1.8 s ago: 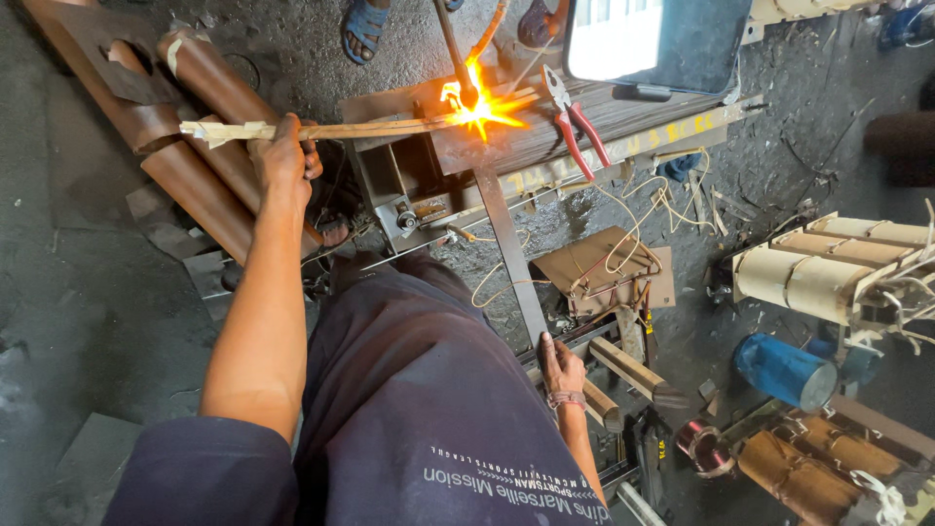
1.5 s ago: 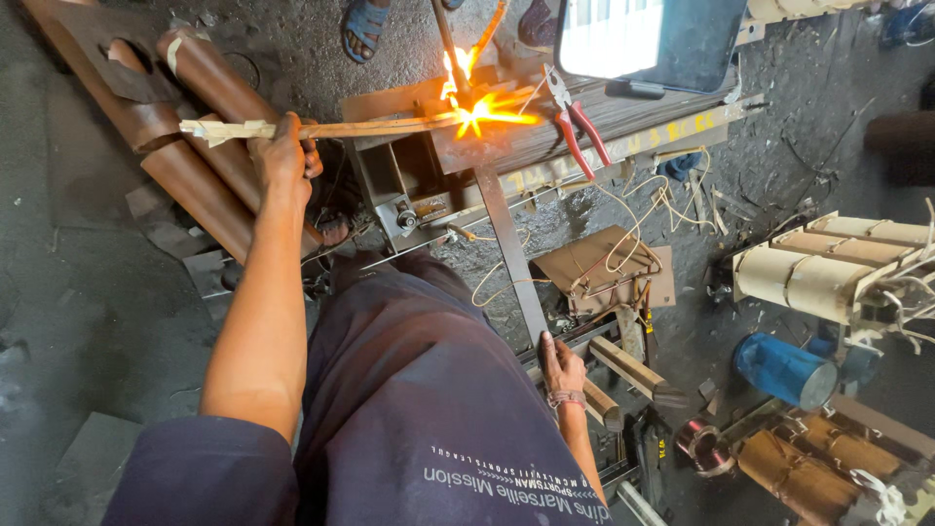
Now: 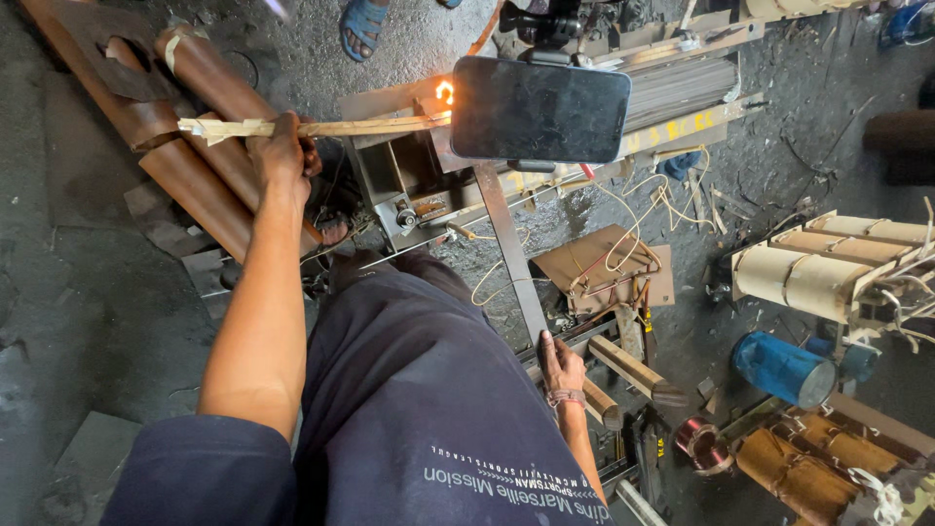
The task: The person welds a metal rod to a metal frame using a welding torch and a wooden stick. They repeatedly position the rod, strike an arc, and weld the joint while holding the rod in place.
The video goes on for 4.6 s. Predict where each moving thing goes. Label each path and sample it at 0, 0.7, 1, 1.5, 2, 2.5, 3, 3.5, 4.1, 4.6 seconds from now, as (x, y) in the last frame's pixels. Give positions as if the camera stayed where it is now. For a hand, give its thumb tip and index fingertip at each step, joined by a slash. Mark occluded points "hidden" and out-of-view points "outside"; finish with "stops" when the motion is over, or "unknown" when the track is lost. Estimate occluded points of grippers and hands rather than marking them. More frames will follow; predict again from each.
paper-wrapped rod bundle: (310, 129) (311, 129) (311, 128) (311, 130) (309, 130) (310, 130) (307, 132) (301, 136) (290, 157) (293, 158)
left hand: (292, 112)/(305, 123) (291, 107)/(302, 122) (291, 102)/(306, 114) (291, 110)/(307, 120) (289, 108)/(304, 121) (288, 108)/(305, 122) (285, 108)/(302, 121) (281, 114)/(297, 128) (272, 139)/(288, 152) (274, 139)/(291, 152)
right hand: (546, 334)/(546, 346) (546, 335)/(547, 345) (546, 335)/(547, 346) (546, 335)/(549, 343) (545, 335)/(545, 346) (546, 334)/(547, 349) (546, 337)/(550, 343) (544, 343)/(546, 354) (543, 362)/(546, 374) (547, 365)/(548, 377)

